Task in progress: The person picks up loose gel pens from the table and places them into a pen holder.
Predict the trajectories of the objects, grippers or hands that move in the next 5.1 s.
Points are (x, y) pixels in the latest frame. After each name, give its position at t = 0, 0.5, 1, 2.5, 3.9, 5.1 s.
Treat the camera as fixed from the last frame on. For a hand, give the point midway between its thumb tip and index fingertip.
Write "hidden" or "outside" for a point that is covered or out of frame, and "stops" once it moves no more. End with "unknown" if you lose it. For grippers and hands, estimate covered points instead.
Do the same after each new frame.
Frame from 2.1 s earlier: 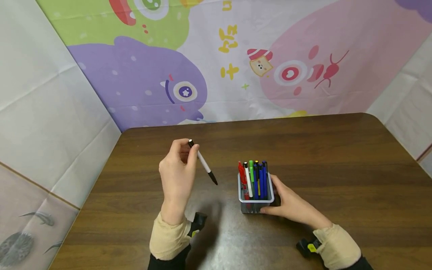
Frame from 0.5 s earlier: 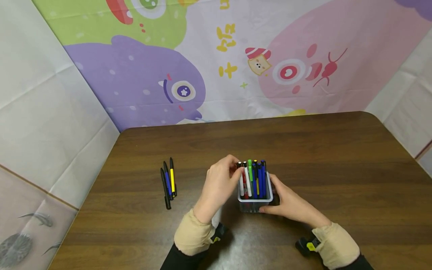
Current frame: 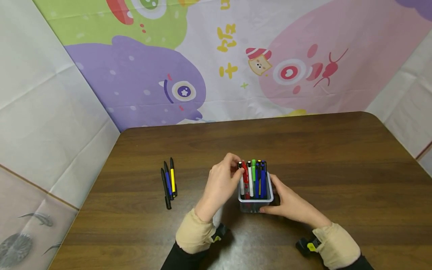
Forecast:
yellow gel pen with black ends: (173, 177) (173, 177) (173, 177) (172, 165) (171, 162) (230, 168)
left hand: (238, 163) (239, 162) (237, 162) (176, 177) (168, 157) (224, 152)

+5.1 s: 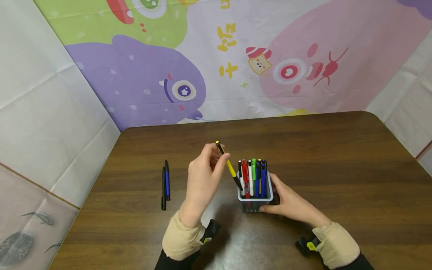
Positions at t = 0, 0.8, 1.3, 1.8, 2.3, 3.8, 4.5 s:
yellow gel pen with black ends: (230, 167) (242, 181) stops
blue gel pen with black ends: (167, 180) (167, 180) (167, 180) (167, 180) (167, 180) (167, 169) (171, 175)
left hand: (224, 151) (242, 160) (241, 164) (241, 165) (229, 161) (171, 182) (169, 185)

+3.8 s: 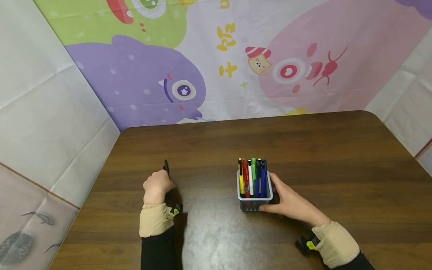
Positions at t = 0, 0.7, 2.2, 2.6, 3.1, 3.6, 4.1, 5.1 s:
blue gel pen with black ends: (167, 168) (171, 174) (196, 158) (223, 164) (240, 174) (245, 181) stops
left hand: (171, 182) (169, 185) (191, 148) (209, 144) (234, 155) (242, 162) (243, 165) (227, 159)

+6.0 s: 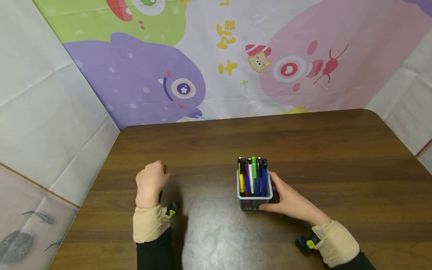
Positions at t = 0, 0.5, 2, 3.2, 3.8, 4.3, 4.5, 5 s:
black gel pen: (161, 191) (163, 178) (179, 150) (233, 170) (245, 180) stops
left hand: (165, 173) (164, 188) (172, 149) (226, 154) (243, 167) (246, 163) stops

